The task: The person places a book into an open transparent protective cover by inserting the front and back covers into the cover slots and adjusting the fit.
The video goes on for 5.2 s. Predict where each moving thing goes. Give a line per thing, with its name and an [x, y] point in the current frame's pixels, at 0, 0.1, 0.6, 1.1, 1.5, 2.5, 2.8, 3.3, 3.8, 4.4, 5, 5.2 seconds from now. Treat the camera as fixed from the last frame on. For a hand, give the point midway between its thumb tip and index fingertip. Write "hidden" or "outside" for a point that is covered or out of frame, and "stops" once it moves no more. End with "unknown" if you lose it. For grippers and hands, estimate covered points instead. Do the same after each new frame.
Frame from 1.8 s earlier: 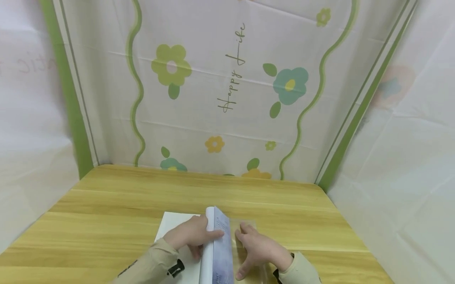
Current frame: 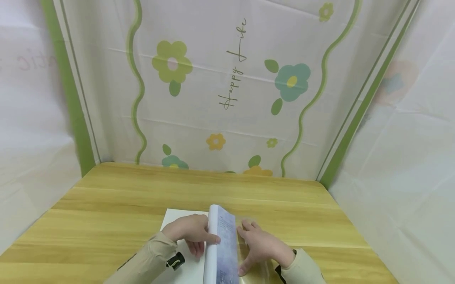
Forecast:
left hand: [213, 246] [213, 246] [215, 246] [216, 245] [215, 249] [215, 258] [215, 251] stops

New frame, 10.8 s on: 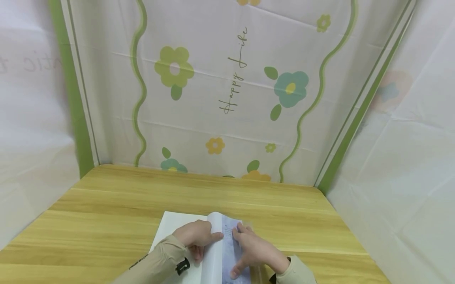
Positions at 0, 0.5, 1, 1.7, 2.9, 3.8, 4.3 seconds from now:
left hand: [214, 242] [213, 244] [214, 244] [214, 246] [211, 246] [210, 248] [206, 259]

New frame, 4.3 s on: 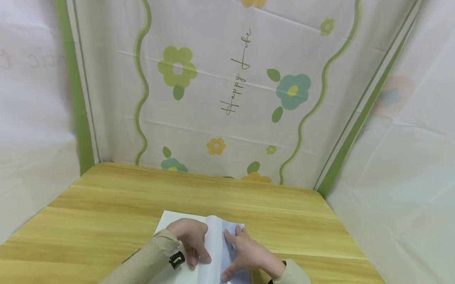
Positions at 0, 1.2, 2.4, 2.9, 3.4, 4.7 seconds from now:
left hand: [205, 259] [213, 254] stops
right hand: [223, 256] [224, 252] [252, 223] [250, 225] [248, 230] [246, 233]

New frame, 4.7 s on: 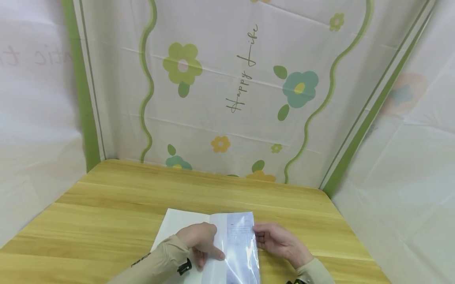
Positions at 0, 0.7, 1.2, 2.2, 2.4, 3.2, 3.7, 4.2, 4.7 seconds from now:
book with pale blue cover: [208, 252] [208, 252] [208, 252] [211, 252] [214, 252] [221, 251] [226, 251] [226, 249] [223, 248]
transparent plastic book cover: [240, 250] [239, 250] [239, 250] [243, 250] [246, 250] [252, 248] [254, 246] [251, 242] [243, 241]
left hand: [217, 255] [214, 258] [215, 255] [220, 260] [222, 260] [227, 253] [234, 251] [237, 240] [239, 232]
right hand: [250, 232] [250, 234] [249, 233] [255, 233] [257, 232] [263, 228] [264, 221] [259, 217] [251, 214]

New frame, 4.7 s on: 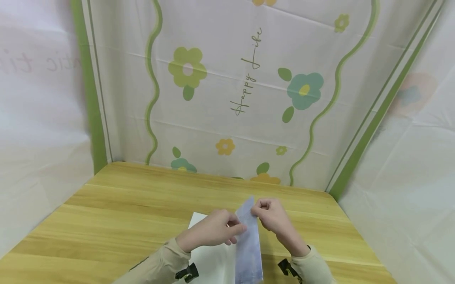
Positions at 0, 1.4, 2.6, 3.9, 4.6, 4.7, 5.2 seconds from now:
book with pale blue cover: [227, 251] [218, 251] [214, 249] [210, 249] [210, 250] [210, 250] [214, 250]
transparent plastic book cover: [248, 244] [238, 249] [229, 245] [214, 249] [214, 250] [213, 250] [218, 250]
left hand: [244, 235] [246, 229] [227, 226] [195, 236] [191, 238] [191, 238] [195, 244]
right hand: [255, 217] [238, 214] [235, 216] [241, 245] [242, 250] stops

